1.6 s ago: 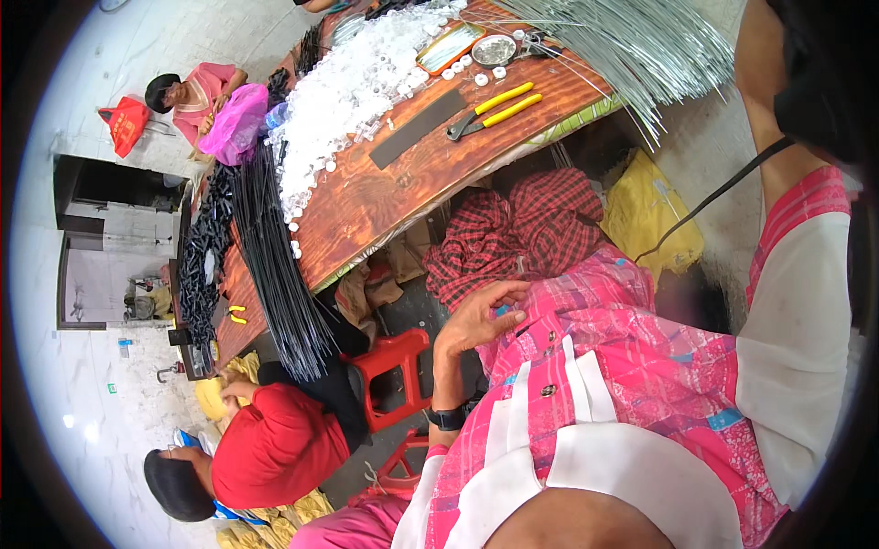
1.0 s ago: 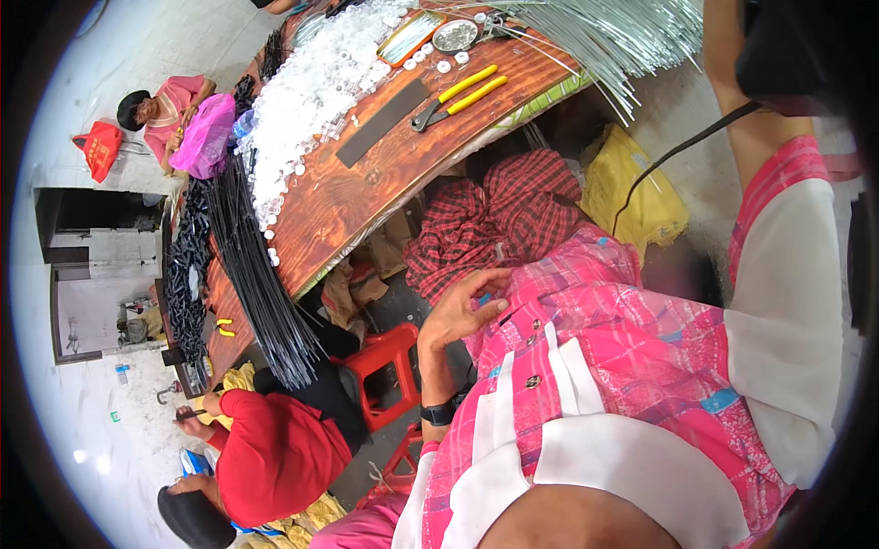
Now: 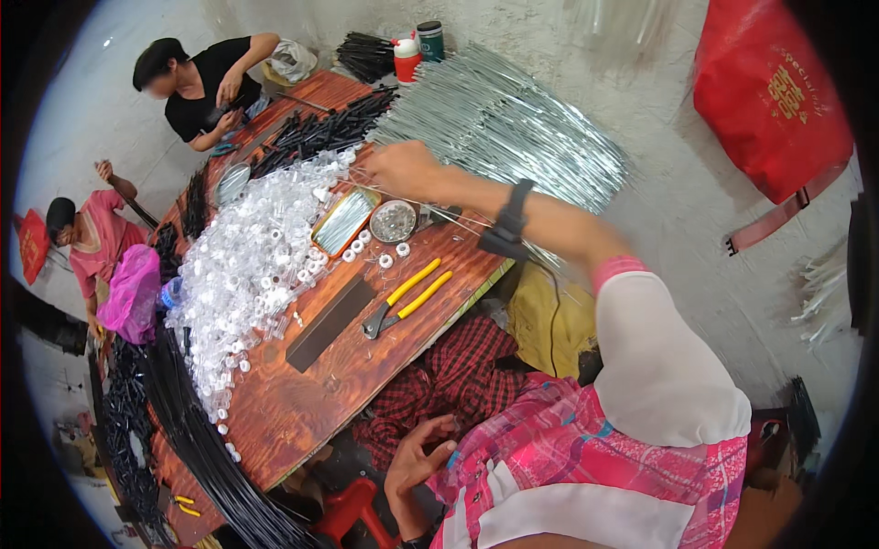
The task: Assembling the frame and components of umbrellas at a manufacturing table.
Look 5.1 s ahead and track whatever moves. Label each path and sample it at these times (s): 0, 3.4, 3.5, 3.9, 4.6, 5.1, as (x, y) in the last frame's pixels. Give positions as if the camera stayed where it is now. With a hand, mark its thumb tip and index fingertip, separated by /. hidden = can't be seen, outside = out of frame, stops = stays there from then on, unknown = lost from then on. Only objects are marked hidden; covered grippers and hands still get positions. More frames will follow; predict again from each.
right hand: (378, 180)/(378, 179) (728, 82)/outside (632, 24)/outside (535, 92)/(542, 92) (519, 91)/(531, 88) (517, 79)/(525, 80)

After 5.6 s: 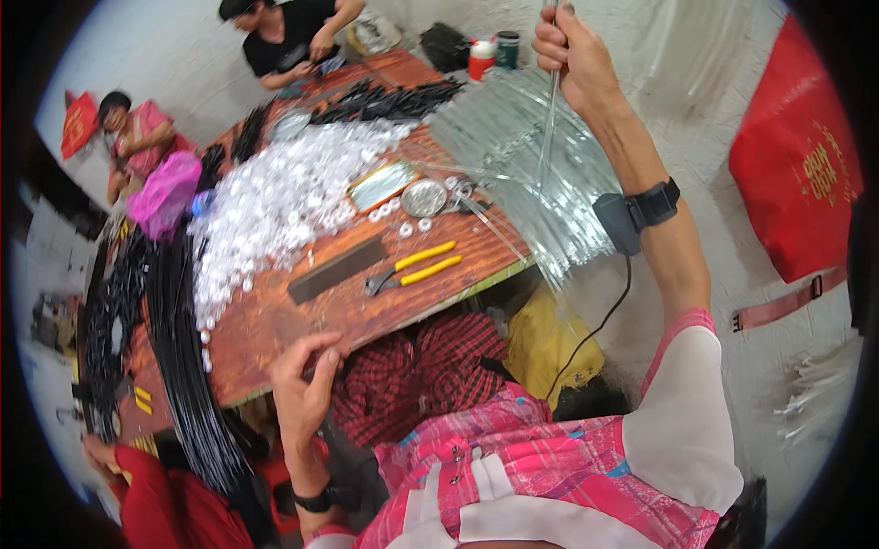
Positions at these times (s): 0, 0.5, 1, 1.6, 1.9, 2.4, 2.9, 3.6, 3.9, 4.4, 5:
bunch of thin silver umbrella ribs: (554, 89) (266, 284) (278, 255) (291, 239) (285, 275) (275, 298) (166, 300) (214, 330) (273, 337) (344, 373) (368, 411)
left hand: (333, 351)/(335, 341) (319, 391)/(320, 377) (310, 393)/(297, 352) (320, 351)/(311, 318) (270, 288)/(274, 271) (250, 283)/(263, 275) (166, 316)/(179, 308) (210, 319)/(227, 305) (253, 327)/(261, 310) (343, 375)/(352, 367) (364, 421)/(376, 403)
right hand: (553, 10)/(530, 21) (251, 253)/(248, 262) (274, 256)/(277, 266) (299, 241)/(297, 251) (284, 270)/(293, 282) (289, 267)/(287, 280) (361, 217)/(343, 233) (333, 281)/(318, 298) (326, 325)/(326, 333) (395, 368)/(399, 365) (408, 393)/(410, 402)

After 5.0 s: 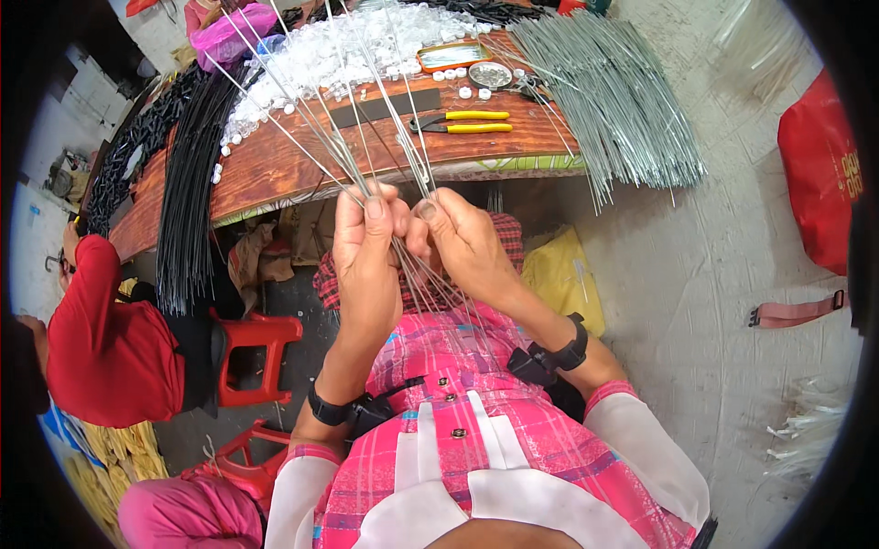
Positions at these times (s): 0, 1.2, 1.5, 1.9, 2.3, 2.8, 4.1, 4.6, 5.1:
bunch of thin silver umbrella ribs: (378, 203) (393, 227) (393, 229) (384, 224) (382, 227) (381, 227) (383, 221) (399, 212) (383, 211)
left hand: (372, 196)/(392, 189) (411, 208)/(406, 205) (417, 213)/(414, 211) (411, 216)/(408, 212) (408, 213)/(408, 209) (410, 211)/(409, 206) (410, 205)/(410, 199) (402, 172)/(403, 171) (405, 183)/(404, 180)
right hand: (428, 203)/(423, 225) (429, 220)/(429, 224) (434, 216)/(436, 222) (478, 186)/(484, 190) (476, 199)/(472, 205) (473, 213)/(475, 214) (452, 205)/(452, 210) (419, 175)/(424, 181) (421, 186)/(423, 192)

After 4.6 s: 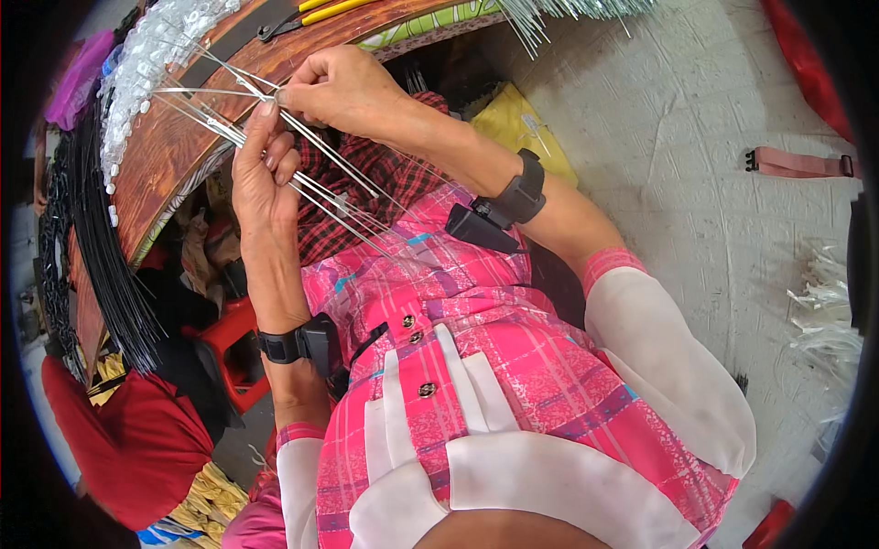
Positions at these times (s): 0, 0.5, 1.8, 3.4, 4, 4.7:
bunch of thin silver umbrella ribs: (282, 158) (262, 167) (271, 174) (266, 172) (280, 155) (278, 151)
left hand: (264, 112)/(267, 109) (269, 123)/(273, 117) (284, 147)/(283, 148) (248, 149)/(272, 124) (261, 153)/(273, 131) (268, 153)/(276, 139)
right hand: (284, 104)/(296, 106) (290, 115)/(300, 119) (289, 126)/(294, 137) (298, 114)/(307, 125) (301, 143)/(308, 146) (288, 130)/(296, 136)

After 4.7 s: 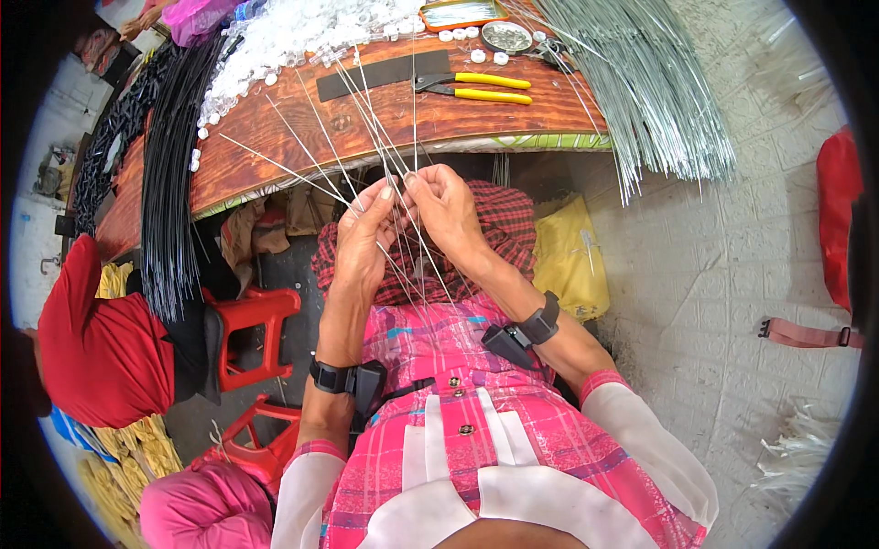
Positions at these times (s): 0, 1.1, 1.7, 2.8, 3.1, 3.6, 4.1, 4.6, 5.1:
bunch of thin silver umbrella ribs: (393, 189) (390, 193) (391, 192) (440, 165) (395, 191) (499, 152) (306, 206) (408, 189) (389, 205)
left hand: (386, 188)/(393, 177) (375, 187)/(382, 174) (369, 185)/(374, 174) (354, 162)/(389, 152) (344, 159)/(372, 143) (340, 169)/(372, 189) (272, 171)/(325, 170) (369, 171)/(425, 186) (369, 200)/(431, 182)
right hand: (410, 177)/(412, 184) (396, 196)/(397, 204) (399, 197)/(402, 200) (454, 177)/(448, 191) (414, 201)/(414, 210) (487, 163)/(494, 170) (541, 154)/(535, 170) (427, 217)/(437, 223) (411, 260)/(429, 259)

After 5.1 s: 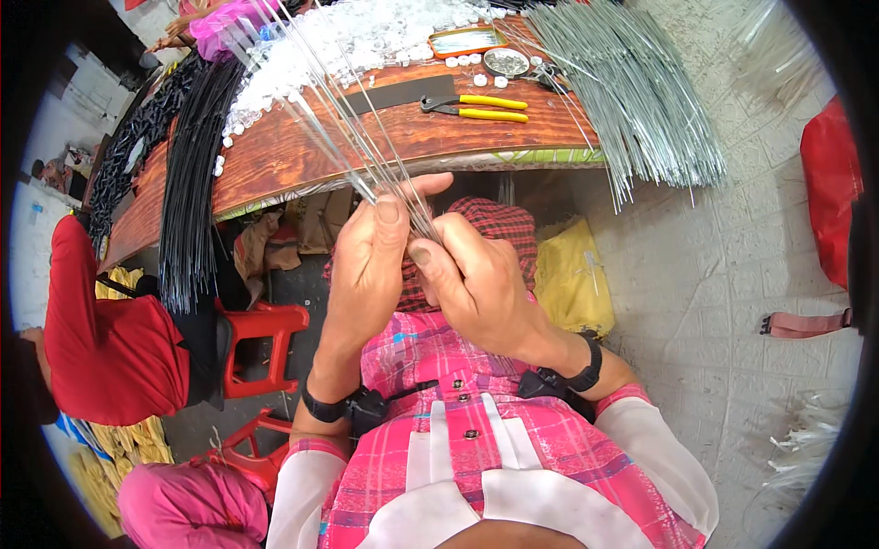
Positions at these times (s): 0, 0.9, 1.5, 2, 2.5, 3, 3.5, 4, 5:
bunch of thin silver umbrella ribs: (398, 199) (421, 204) (421, 207) (420, 206) (419, 204) (414, 202) (413, 200) (412, 202) (403, 191)
left hand: (383, 188)/(435, 182) (402, 196)/(416, 207) (411, 181)/(433, 193) (411, 195)/(432, 196) (412, 194)/(430, 195) (410, 194)/(425, 198) (412, 190)/(425, 196) (410, 188)/(422, 194) (409, 198)/(419, 199)
right hand: (417, 248)/(433, 250) (421, 198)/(408, 212) (415, 202)/(398, 214) (422, 207)/(404, 219) (425, 207)/(406, 217) (423, 208)/(406, 216) (420, 212)/(404, 224) (416, 215)/(402, 229) (579, 99)/(583, 102)

